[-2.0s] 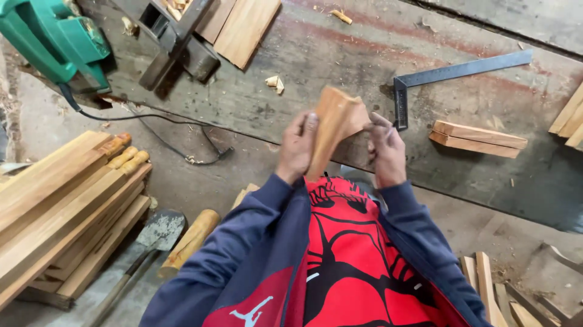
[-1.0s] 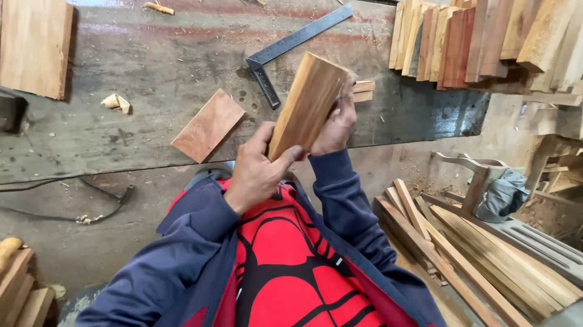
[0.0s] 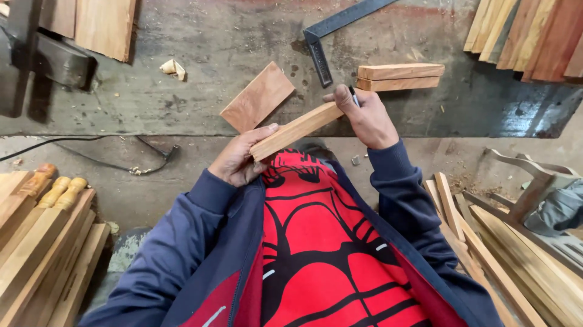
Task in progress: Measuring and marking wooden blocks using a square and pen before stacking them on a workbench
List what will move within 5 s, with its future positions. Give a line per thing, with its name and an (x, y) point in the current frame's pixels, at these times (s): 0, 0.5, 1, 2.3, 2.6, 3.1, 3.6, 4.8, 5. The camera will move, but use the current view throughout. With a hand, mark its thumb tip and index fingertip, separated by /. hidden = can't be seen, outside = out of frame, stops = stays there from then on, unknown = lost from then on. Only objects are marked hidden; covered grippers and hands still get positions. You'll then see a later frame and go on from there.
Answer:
light brown wooden block: (299, 130) (315, 138) (318, 146) (319, 144) (303, 136) (284, 127) (271, 116) (289, 126) (325, 143)
reddish wooden block: (258, 98) (258, 98) (258, 98) (262, 95) (263, 93) (268, 103) (269, 102) (286, 114) (324, 122)
black and white pen: (353, 97) (364, 146) (400, 150) (359, 150) (340, 136) (321, 128) (312, 106) (329, 118) (374, 127)
left hand: (276, 128)/(281, 135) (296, 136)/(307, 143) (299, 139)/(310, 142) (273, 123)/(254, 107) (255, 121)/(238, 95) (244, 115)/(246, 100) (249, 127)/(251, 105) (269, 137)/(251, 111) (304, 138)/(290, 120)
right hand: (338, 89)/(330, 102) (336, 149)/(329, 139) (350, 129)/(364, 156) (338, 151)/(342, 137) (321, 139)/(324, 127) (302, 132)/(306, 119) (294, 114)/(311, 86) (318, 127)/(323, 101) (356, 134)/(360, 129)

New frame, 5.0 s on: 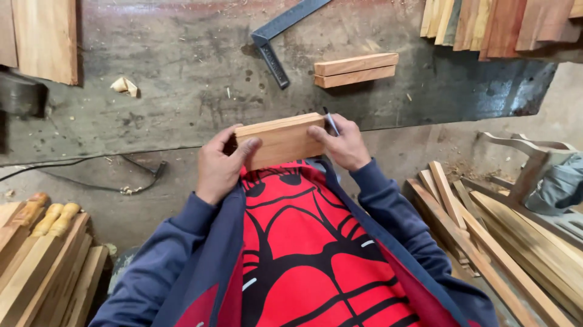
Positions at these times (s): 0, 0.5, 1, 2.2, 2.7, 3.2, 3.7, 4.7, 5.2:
light brown wooden block: (281, 144) (361, 131) (374, 98) (369, 116) (366, 121) (364, 118) (372, 121) (396, 134) (389, 125)
reddish wooden block: (278, 124) (357, 113) (373, 89) stops
black and white pen: (332, 123) (400, 110) (410, 99) hidden (412, 110) (410, 110) (411, 118) (441, 102) (437, 131)
left hand: (255, 141)/(241, 125) (343, 132)/(325, 121) (346, 112)/(340, 90) (361, 124)/(338, 122) (350, 124)/(332, 113) (332, 120)/(325, 117) (330, 124)/(333, 119) (385, 142)/(394, 165) (367, 139)/(347, 126)
right hand: (314, 132)/(320, 126) (384, 118)/(388, 117) (399, 97)/(407, 74) (394, 115)/(402, 98) (393, 112)/(395, 104) (399, 104)/(396, 113) (397, 121)/(399, 113) (422, 117)/(420, 109) (415, 128)/(425, 116)

